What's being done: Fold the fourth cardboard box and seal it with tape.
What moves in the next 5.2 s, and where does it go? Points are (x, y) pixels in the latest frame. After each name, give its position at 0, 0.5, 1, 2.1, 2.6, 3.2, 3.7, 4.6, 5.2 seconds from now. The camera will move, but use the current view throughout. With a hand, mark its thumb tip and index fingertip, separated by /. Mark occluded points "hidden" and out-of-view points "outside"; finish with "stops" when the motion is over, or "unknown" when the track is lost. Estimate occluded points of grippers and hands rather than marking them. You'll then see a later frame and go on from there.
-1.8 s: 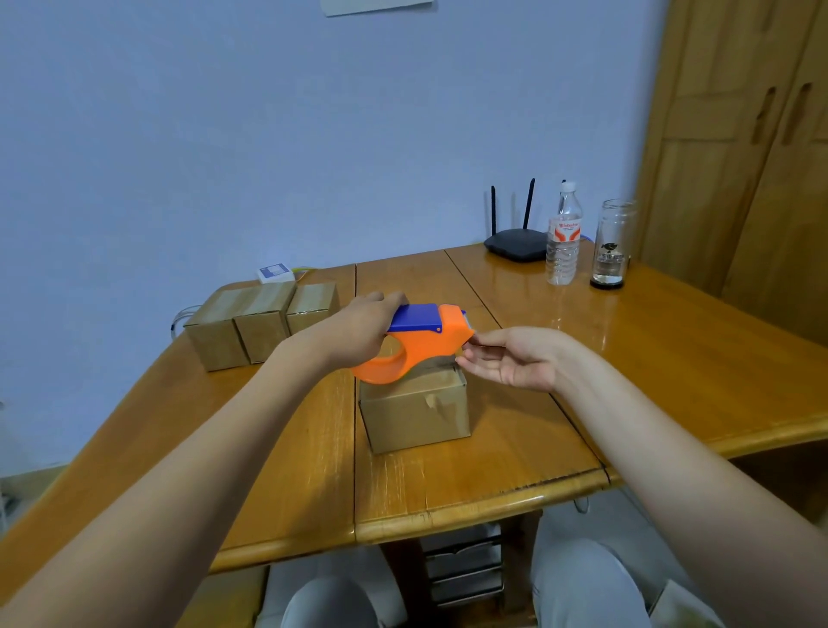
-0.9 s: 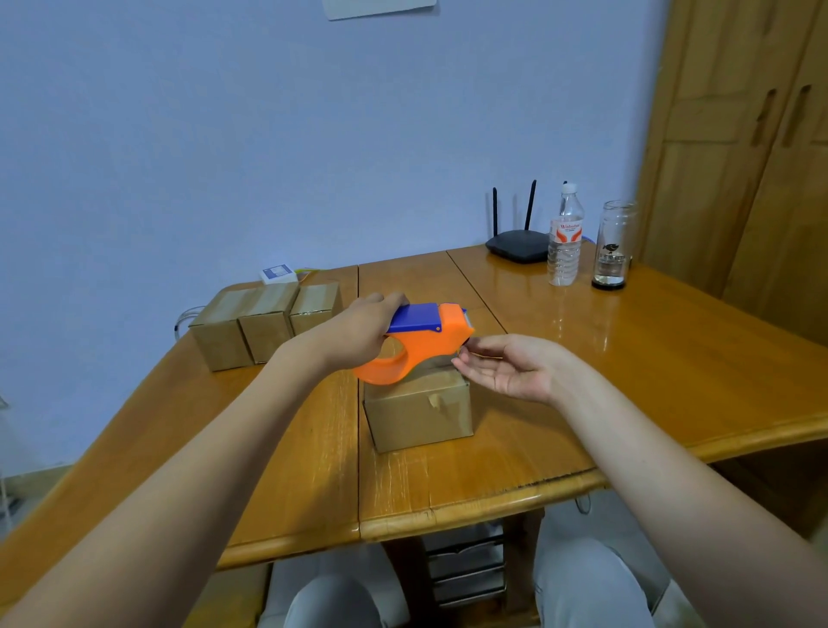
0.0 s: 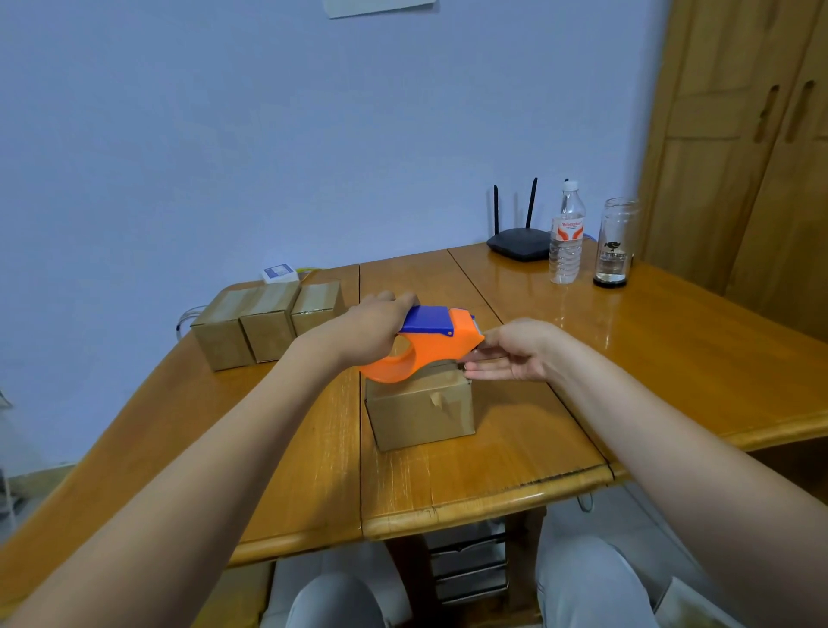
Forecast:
orange and blue tape dispenser: (424, 341) (422, 339) (425, 339) (403, 335) (404, 336) (407, 336) (406, 336) (358, 372) (363, 371)
left hand: (389, 325)/(416, 310) (383, 326)/(409, 311) (385, 327)/(407, 311) (367, 335)/(384, 309) (370, 335)/(386, 310) (371, 333)/(388, 310) (370, 331)/(389, 313) (321, 374)/(343, 346) (330, 370)/(352, 329)
right hand: (478, 349)/(467, 352) (481, 348)/(475, 350) (497, 339)/(496, 343) (477, 384)/(474, 386) (470, 386)/(473, 400) (470, 388)/(451, 388) (438, 406)/(446, 342) (438, 413)/(439, 351) (393, 409)/(417, 352)

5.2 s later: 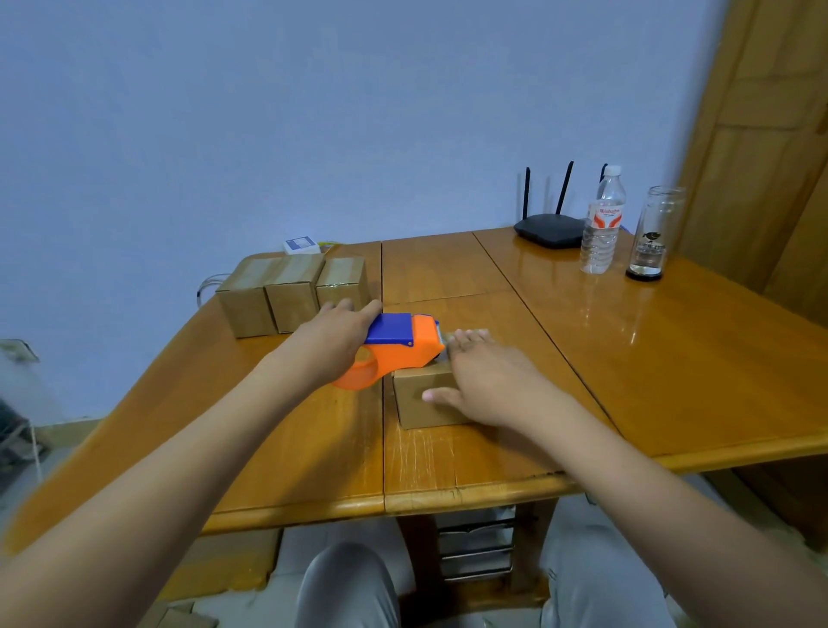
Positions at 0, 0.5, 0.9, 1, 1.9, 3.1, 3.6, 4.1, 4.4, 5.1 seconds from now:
orange and blue tape dispenser: (391, 347) (388, 348) (351, 357) (350, 363) (318, 372) (346, 372) (359, 359) (352, 378) (284, 344) (303, 289)
small cardboard box: (437, 386) (437, 385) (437, 380) (437, 380) (449, 377) (444, 380) (446, 380) (446, 379) (447, 380) (397, 352)
left hand: (357, 344)/(382, 305) (354, 343)/(374, 315) (318, 348)/(336, 330) (317, 358)/(337, 337) (283, 366)/(304, 351) (323, 345)/(348, 329) (347, 317)/(358, 318) (366, 379)/(354, 375) (254, 318)/(268, 325) (274, 324)/(297, 309)
right hand: (421, 388)/(447, 332) (418, 382)/(444, 328) (412, 384)/(427, 323) (410, 389)/(418, 332) (381, 386)/(402, 329) (395, 407)/(384, 360) (393, 401)/(388, 361) (394, 398)/(385, 363) (393, 413)/(390, 389) (405, 350)/(420, 291)

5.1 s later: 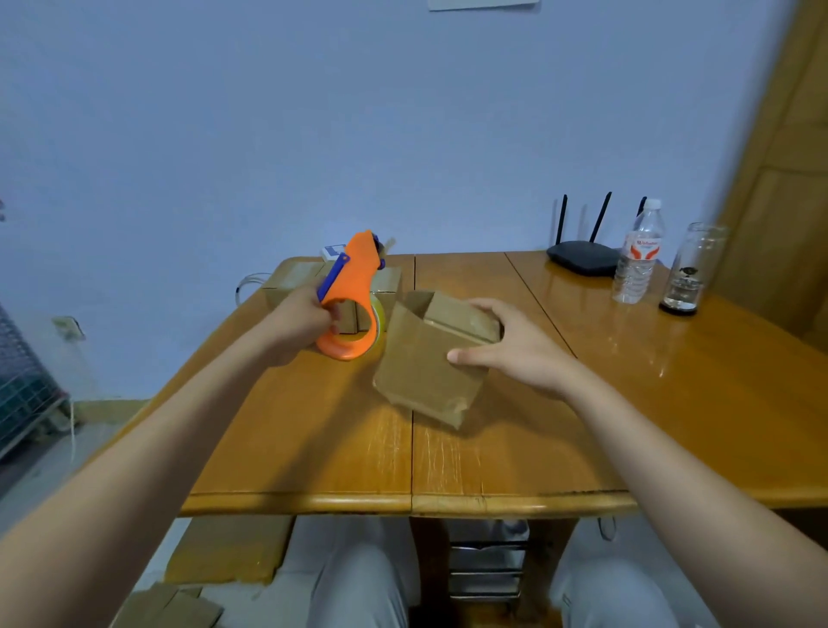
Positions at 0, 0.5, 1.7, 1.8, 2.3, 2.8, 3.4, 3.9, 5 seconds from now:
orange and blue tape dispenser: (352, 293) (389, 290) (448, 293) (456, 307) (458, 325) (462, 329) stops
small cardboard box: (436, 359) (466, 382) (461, 397) stops
left hand: (323, 323)/(345, 310) (368, 309)/(383, 297) (405, 291)/(424, 275) (411, 300)/(429, 288) (419, 313)/(443, 302) (422, 313)/(447, 304) (429, 320)/(452, 307) stops
right hand: (445, 358)/(461, 304) (491, 420)/(502, 362) (464, 371)/(461, 347) (464, 373)/(461, 349) (554, 320)/(533, 325) (508, 338)/(503, 339) (520, 342)/(516, 347) (536, 335)/(533, 347) (528, 379)/(526, 386)

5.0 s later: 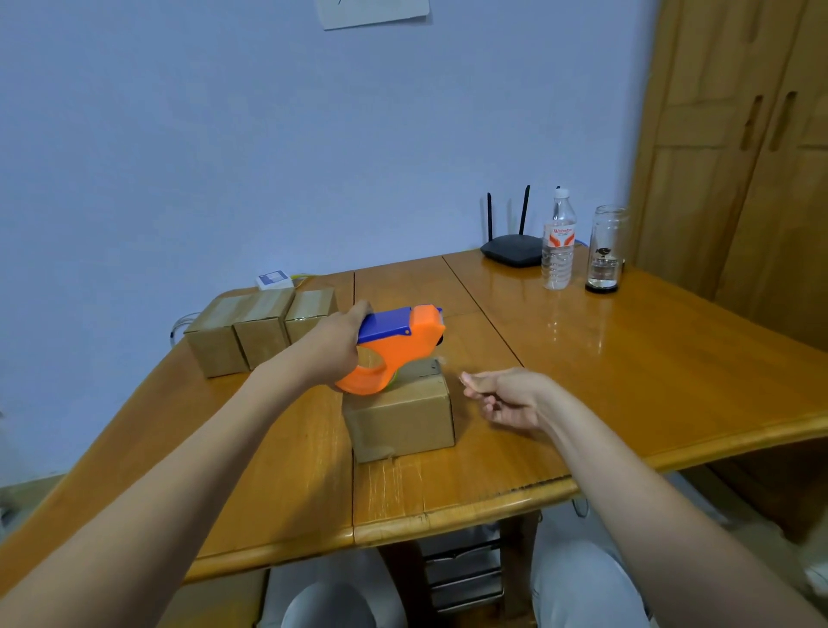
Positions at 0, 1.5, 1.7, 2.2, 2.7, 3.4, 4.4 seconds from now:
orange and blue tape dispenser: (391, 346) (390, 350) (391, 350) (390, 351) (391, 350) (391, 353) (334, 384)
left hand: (353, 342)/(373, 325) (347, 345)/(372, 324) (348, 345)/(373, 325) (349, 346)/(374, 325) (348, 342)/(371, 330) (347, 347)/(369, 330) (301, 380)/(315, 356)
right hand: (460, 384)/(461, 390) (452, 388)/(457, 397) (448, 389)/(450, 403) (471, 390)/(453, 379) (421, 420)/(433, 344) (400, 419)/(407, 376) (406, 422)/(407, 360)

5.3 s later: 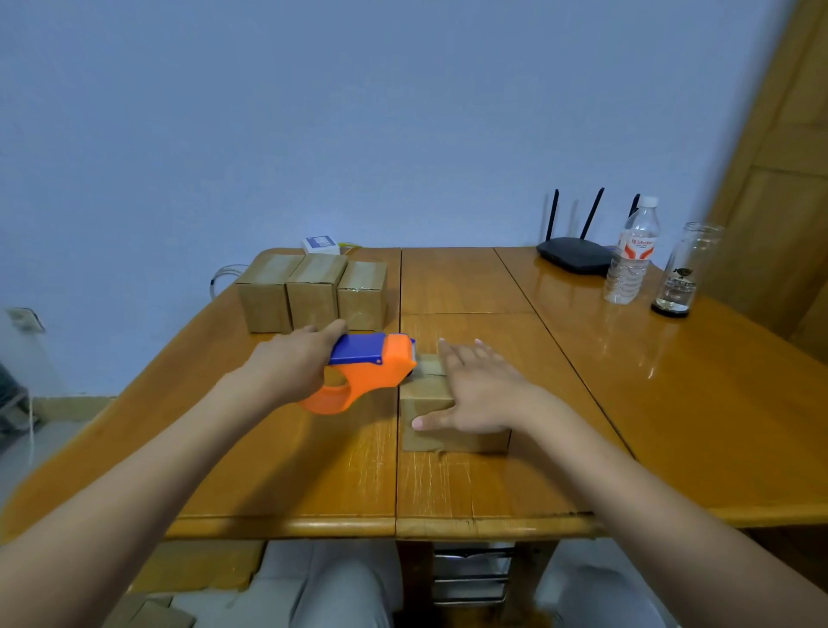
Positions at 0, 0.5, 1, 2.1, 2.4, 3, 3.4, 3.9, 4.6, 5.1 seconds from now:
orange and blue tape dispenser: (360, 369) (363, 376) (360, 376) (354, 392) (359, 382) (312, 412) (321, 413) stops
small cardboard box: (453, 407) (454, 406) (455, 404) (453, 407) (453, 406) (454, 408) (466, 407) (462, 310) (467, 333) (447, 347)
left hand: (319, 354)/(342, 338) (328, 364)/(350, 335) (321, 365)/(340, 346) (331, 361)/(352, 342) (344, 338)/(368, 330) (286, 400)/(274, 398) (299, 400)/(302, 381) (440, 312)/(420, 289) (461, 342)/(446, 305) (408, 336)/(422, 319)
right hand: (411, 421)/(440, 337) (382, 416)/(414, 338) (384, 411)/(416, 338) (393, 421)/(392, 382) (393, 423)/(396, 389) (394, 427)/(400, 400) (421, 415)/(407, 363) (436, 346)/(496, 292) (444, 380)/(471, 286) (456, 378)/(439, 320)

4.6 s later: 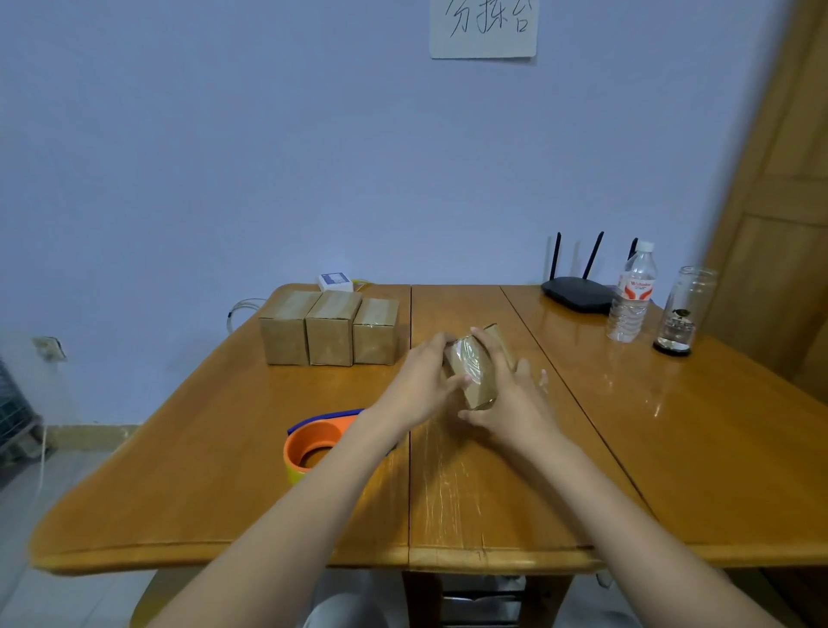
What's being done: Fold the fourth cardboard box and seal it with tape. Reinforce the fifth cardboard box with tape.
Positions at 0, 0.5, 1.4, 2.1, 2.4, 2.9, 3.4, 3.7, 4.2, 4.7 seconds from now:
small cardboard box: (476, 368) (458, 381) (414, 330) (455, 332) stops
long taped cardboard box: (286, 328) (286, 328) (289, 321) (328, 322) (330, 324) (325, 323) (317, 321) (316, 275) (459, 318) (503, 418)
tall taped cardboard box: (333, 328) (333, 328) (329, 321) (371, 324) stops
small taped cardboard box: (375, 330) (375, 330) (369, 324) (412, 325) (409, 316) stops
left hand: (470, 376)/(457, 341) (421, 370)/(434, 354) (303, 309)/(295, 304) (343, 319)/(341, 310) (330, 307)/(319, 288) (324, 311)/(310, 317) (301, 313)/(299, 318) (299, 263)/(297, 265) (447, 299)/(437, 284) (493, 402)/(468, 375)
right hand: (454, 412)/(480, 325) (465, 411)/(449, 355) (407, 324)/(417, 306) (450, 317)/(454, 309) (429, 299)/(432, 293) (334, 292)/(328, 287) (324, 299)/(325, 295) (321, 267)/(331, 267) (466, 297)/(489, 293) (505, 395)/(527, 385)

